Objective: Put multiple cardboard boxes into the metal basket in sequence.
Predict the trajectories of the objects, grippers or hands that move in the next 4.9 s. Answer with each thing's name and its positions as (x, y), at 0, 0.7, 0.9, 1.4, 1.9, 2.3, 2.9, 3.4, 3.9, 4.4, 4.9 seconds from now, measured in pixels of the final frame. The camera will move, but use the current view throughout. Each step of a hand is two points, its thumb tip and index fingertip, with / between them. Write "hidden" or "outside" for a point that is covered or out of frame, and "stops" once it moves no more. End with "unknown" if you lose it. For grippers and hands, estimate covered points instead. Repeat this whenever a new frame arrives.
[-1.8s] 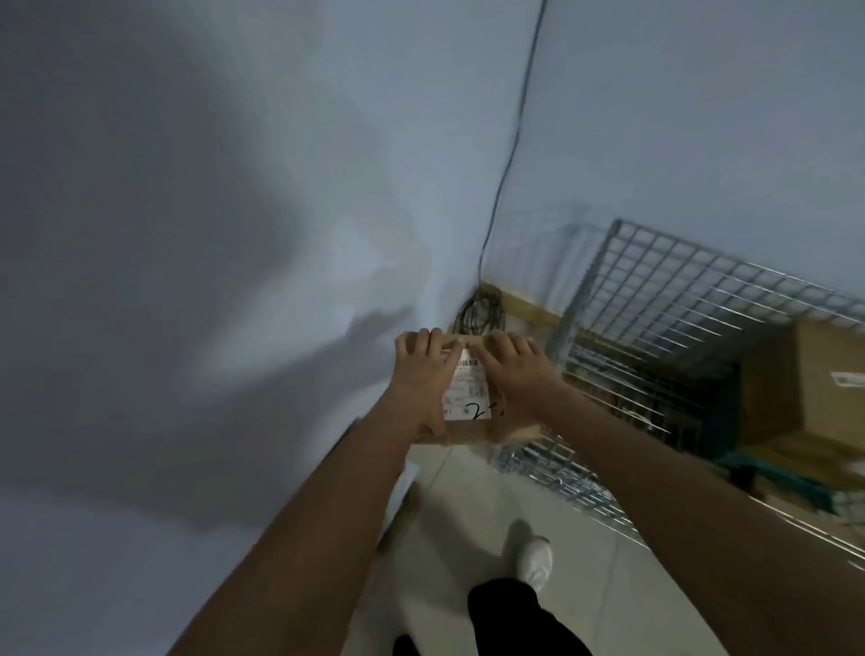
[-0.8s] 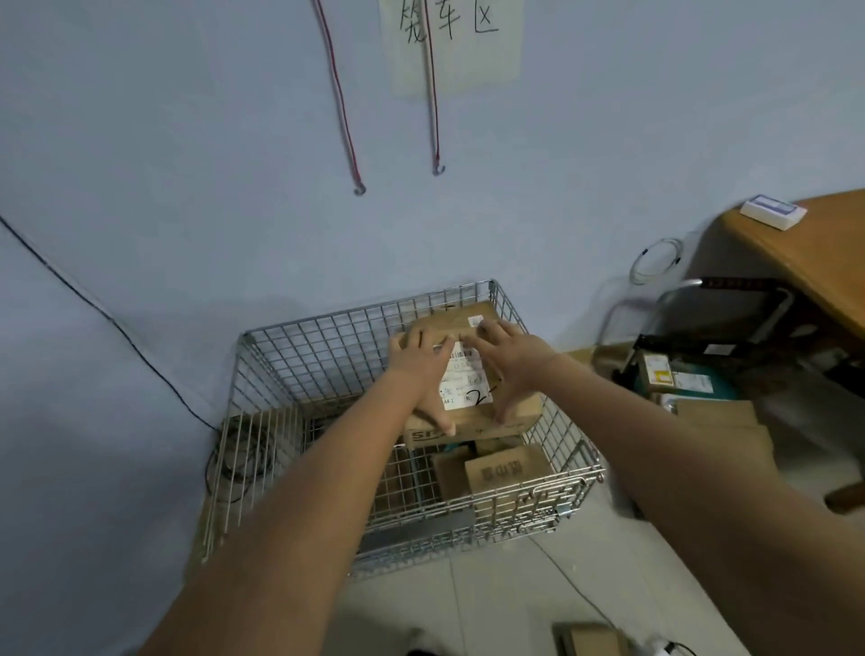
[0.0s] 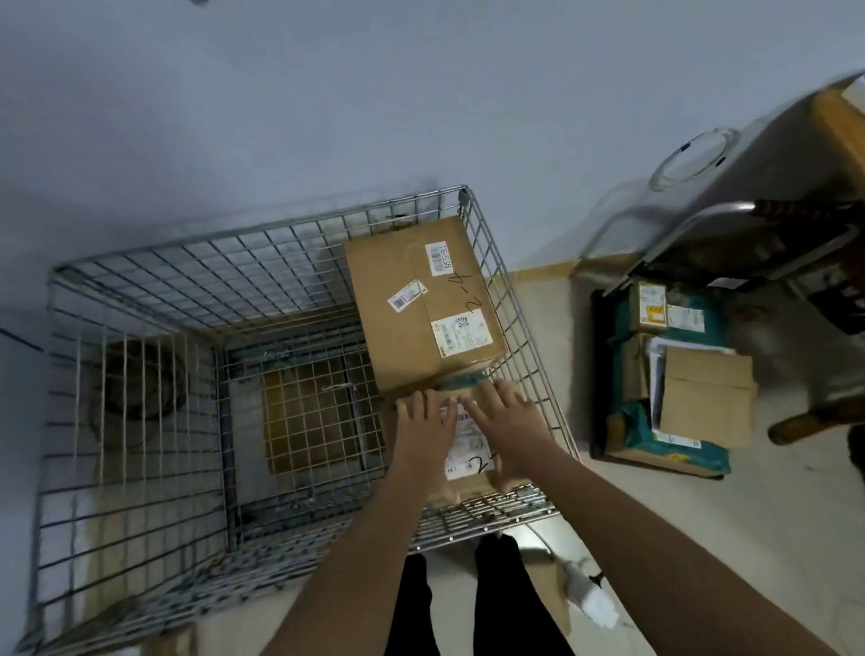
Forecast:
taped cardboard box marked 2-2: (465, 444) (472, 465) stops
left hand: (463, 495)/(451, 395) (470, 487)/(454, 429) (472, 491)/(452, 440) (434, 464)/(394, 411) outside unknown
right hand: (494, 486)/(463, 391) (504, 484)/(476, 428) (513, 487)/(485, 438) (473, 468)/(442, 393) outside outside outside outside outside outside outside

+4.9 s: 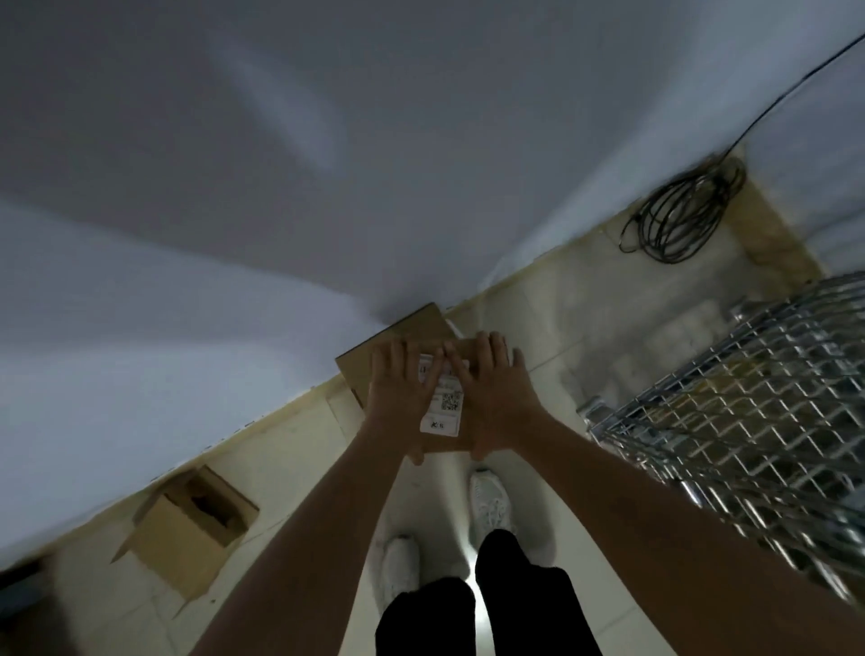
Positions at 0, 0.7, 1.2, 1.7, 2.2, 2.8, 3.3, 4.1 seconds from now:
small cardboard box with white QR label: (441, 395) hidden hidden outside outside outside outside outside

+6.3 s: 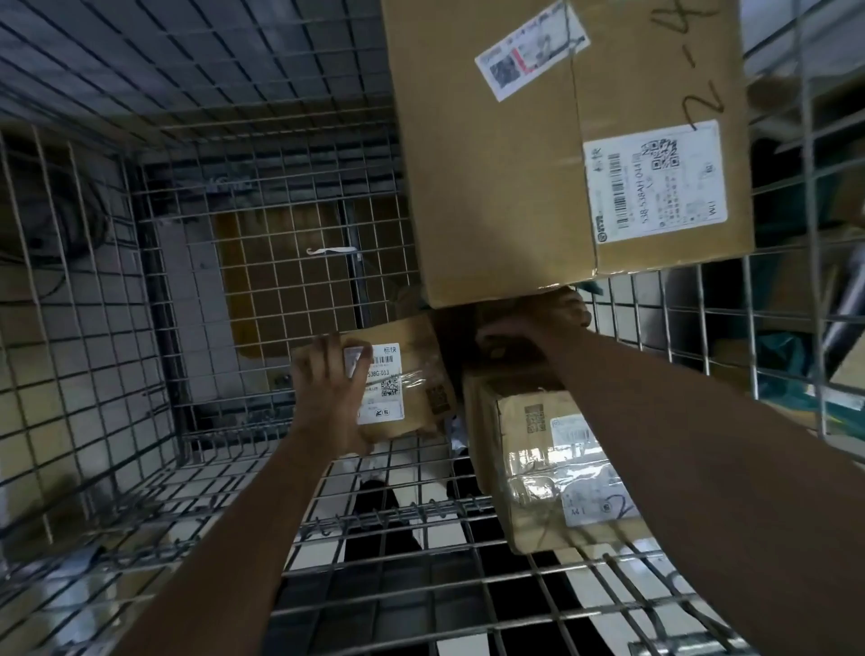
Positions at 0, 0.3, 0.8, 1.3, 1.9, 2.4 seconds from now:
small cardboard box with white QR label: (378, 383) (337, 396) (191, 441) (218, 363) (235, 353) (236, 377)
tiny plain taped cardboard box: (534, 322) (501, 328) (327, 361) (358, 362) (361, 354) (363, 374)
left hand: (371, 460)/(355, 357) (349, 461)/(318, 346) (242, 474)/(167, 412) (276, 385)/(195, 353) (302, 337)/(269, 336) (488, 353)/(480, 358)
right hand: (464, 352)/(500, 330) (443, 351)/(499, 331) (281, 409)/(344, 323) (373, 389)/(331, 332) (344, 387)/(346, 362) (740, 479)/(737, 468)

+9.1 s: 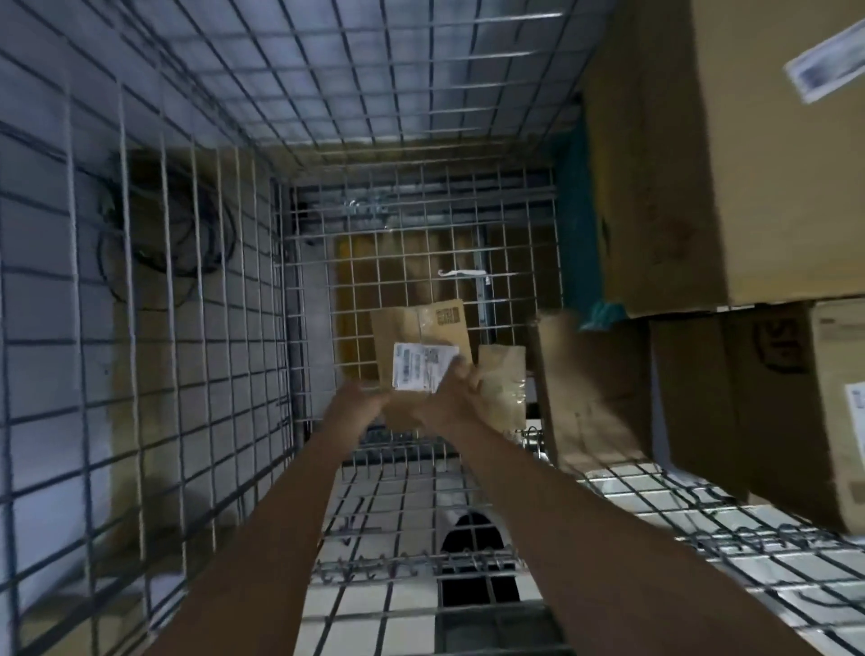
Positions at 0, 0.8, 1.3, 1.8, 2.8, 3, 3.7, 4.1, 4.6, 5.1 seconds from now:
small cardboard box with white QR label: (423, 363) (563, 371) (629, 398) (704, 439) hidden hidden hidden hidden hidden hidden
left hand: (395, 390)/(382, 383) (522, 372)/(497, 371) (607, 436)/(576, 420) (578, 459)/(523, 428) unknown
right hand: (384, 398)/(446, 354) (533, 410)/(589, 370) (639, 421)/(680, 388) (647, 495)/(659, 382) unknown

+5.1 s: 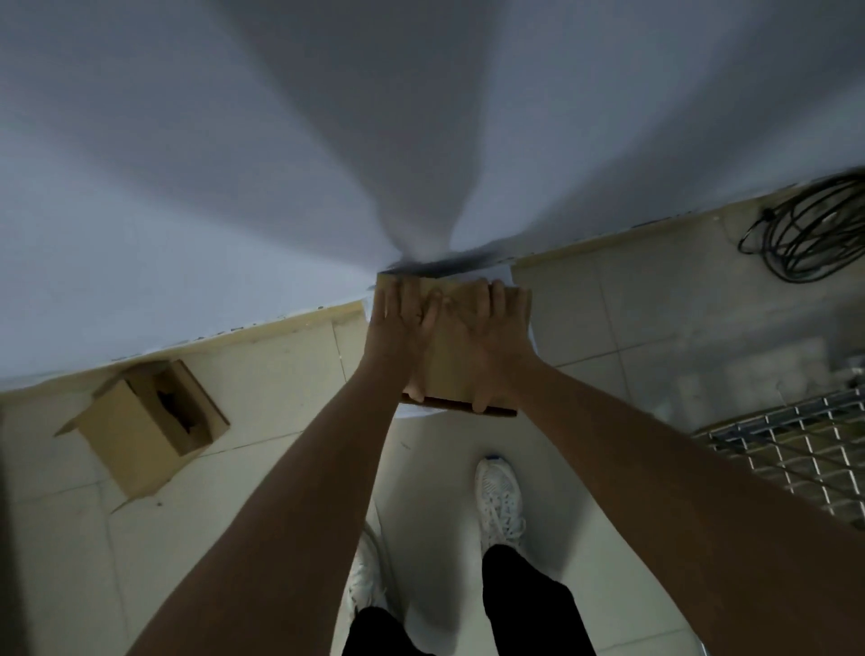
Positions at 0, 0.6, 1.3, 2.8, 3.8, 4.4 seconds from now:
flat cardboard box marked 4-4: (451, 342) (551, 426) hidden outside outside hidden
left hand: (426, 377)/(430, 284) (487, 524)/(560, 255) unknown
right hand: (447, 371)/(453, 283) (596, 539)/(588, 321) unknown

